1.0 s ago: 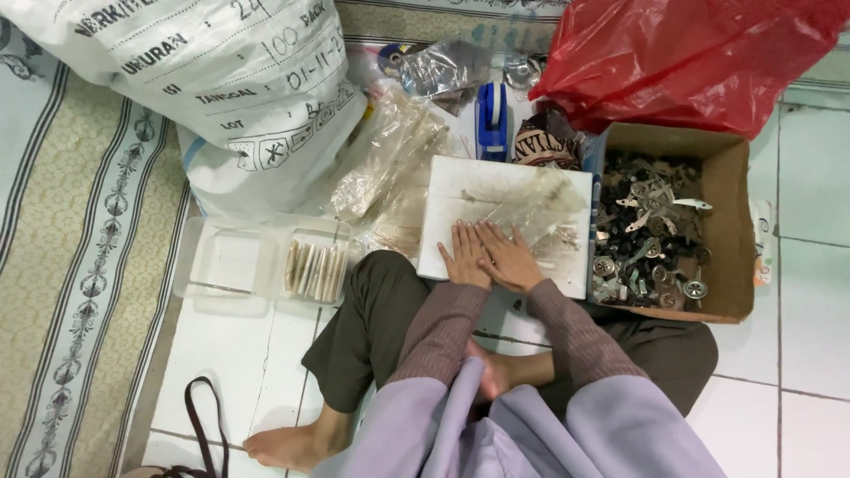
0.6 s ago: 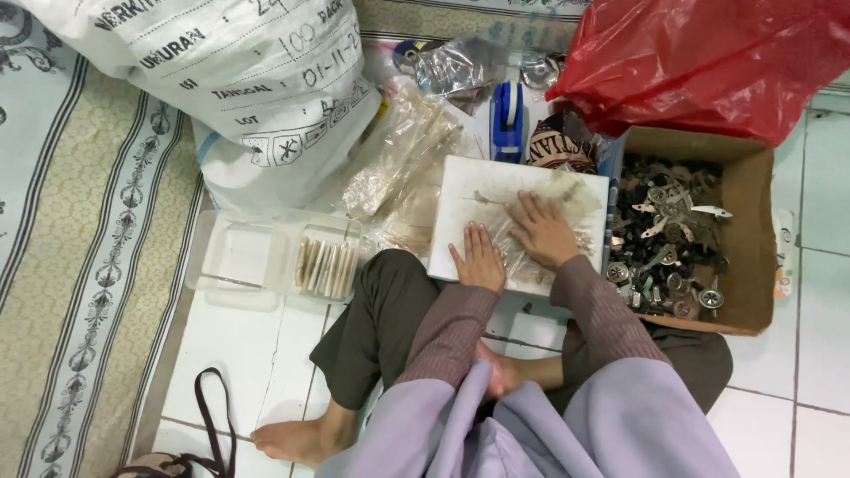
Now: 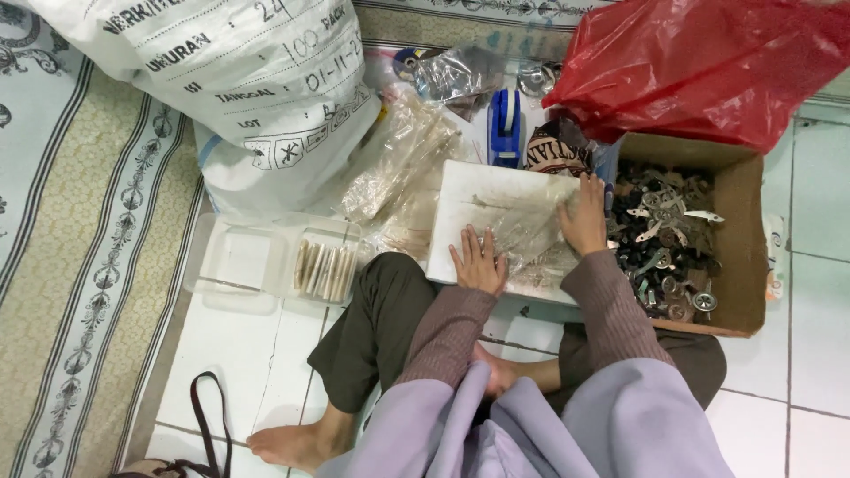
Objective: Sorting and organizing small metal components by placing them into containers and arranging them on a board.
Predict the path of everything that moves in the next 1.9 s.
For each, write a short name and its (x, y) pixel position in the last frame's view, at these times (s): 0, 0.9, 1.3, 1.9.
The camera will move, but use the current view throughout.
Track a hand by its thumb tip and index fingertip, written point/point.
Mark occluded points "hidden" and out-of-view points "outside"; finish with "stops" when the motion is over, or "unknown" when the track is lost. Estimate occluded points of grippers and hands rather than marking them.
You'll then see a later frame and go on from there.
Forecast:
left hand: (504, 253)/(488, 228) (527, 258)/(510, 240) (511, 210)/(517, 200) (493, 206)/(506, 211)
right hand: (560, 202)/(583, 172) (551, 200)/(552, 192) (547, 211)/(542, 208) (566, 224)/(549, 220)

